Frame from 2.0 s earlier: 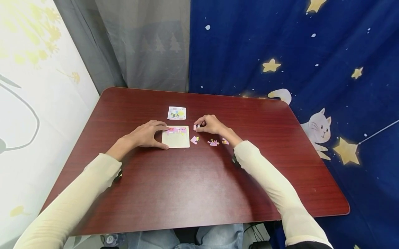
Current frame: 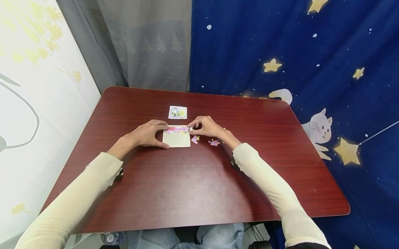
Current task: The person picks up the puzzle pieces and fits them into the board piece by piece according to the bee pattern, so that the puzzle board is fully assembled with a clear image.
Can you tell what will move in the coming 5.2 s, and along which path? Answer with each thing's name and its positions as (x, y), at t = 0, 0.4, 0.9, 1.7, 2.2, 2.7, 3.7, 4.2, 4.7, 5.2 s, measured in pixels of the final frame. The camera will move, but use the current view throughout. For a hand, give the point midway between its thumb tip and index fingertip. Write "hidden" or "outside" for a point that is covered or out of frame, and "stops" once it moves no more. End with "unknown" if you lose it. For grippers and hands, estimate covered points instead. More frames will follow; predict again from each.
pink puzzle piece with bee tail: (188, 129) (182, 132) (175, 134) (169, 135) stops
right hand: (185, 130) (179, 132) (173, 134) (166, 136) stops

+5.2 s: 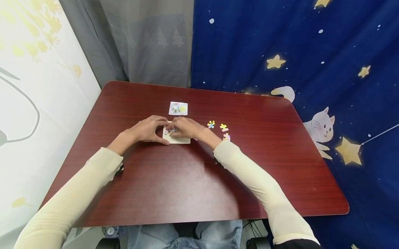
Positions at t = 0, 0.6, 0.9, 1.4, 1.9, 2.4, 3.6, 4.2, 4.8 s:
right hand: (165, 133) (165, 133) (165, 132) (165, 133) (168, 130) (176, 127) (196, 123) (205, 124) (204, 124)

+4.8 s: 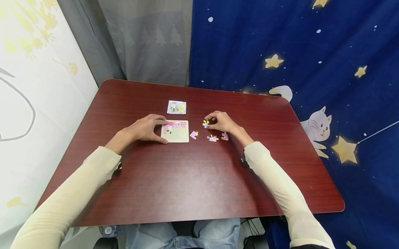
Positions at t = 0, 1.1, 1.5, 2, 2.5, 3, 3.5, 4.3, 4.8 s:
yellow, black and blue puzzle piece: (206, 123) (201, 124) (197, 124) (189, 126) (184, 127) (178, 129) (175, 130) stops
right hand: (203, 123) (197, 123) (193, 124) (185, 126) (180, 127) (175, 129) (172, 131) stops

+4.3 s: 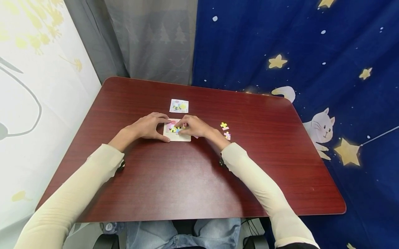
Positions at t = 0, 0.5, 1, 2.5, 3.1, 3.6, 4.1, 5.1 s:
right hand: (173, 130) (171, 130) (172, 128) (183, 125) (198, 122) (208, 121) (217, 121) (217, 123)

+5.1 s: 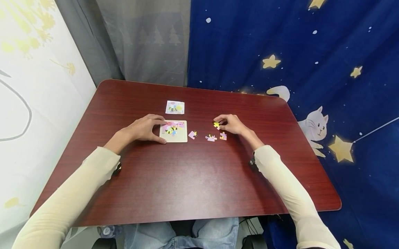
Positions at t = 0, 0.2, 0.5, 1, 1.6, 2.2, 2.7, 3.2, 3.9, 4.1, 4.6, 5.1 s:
yellow puzzle piece: (217, 125) (214, 125) (212, 125) (212, 126) (209, 125) (201, 125) (193, 126) (187, 127) (180, 129) stops
right hand: (213, 124) (210, 123) (209, 123) (208, 126) (205, 126) (197, 125) (189, 127) (183, 127) (176, 130) stops

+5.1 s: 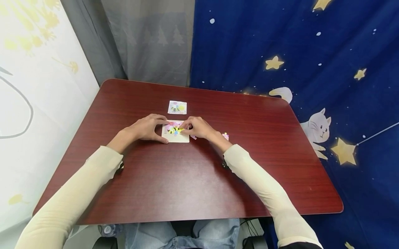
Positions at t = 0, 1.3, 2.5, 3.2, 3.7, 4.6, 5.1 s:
pink corner puzzle piece with yellow tab: (194, 137) (194, 137) (194, 135) (194, 133) (187, 133) (172, 135) (168, 137)
right hand: (177, 131) (180, 130) (190, 136) (190, 135) (184, 134) (169, 135) (165, 137)

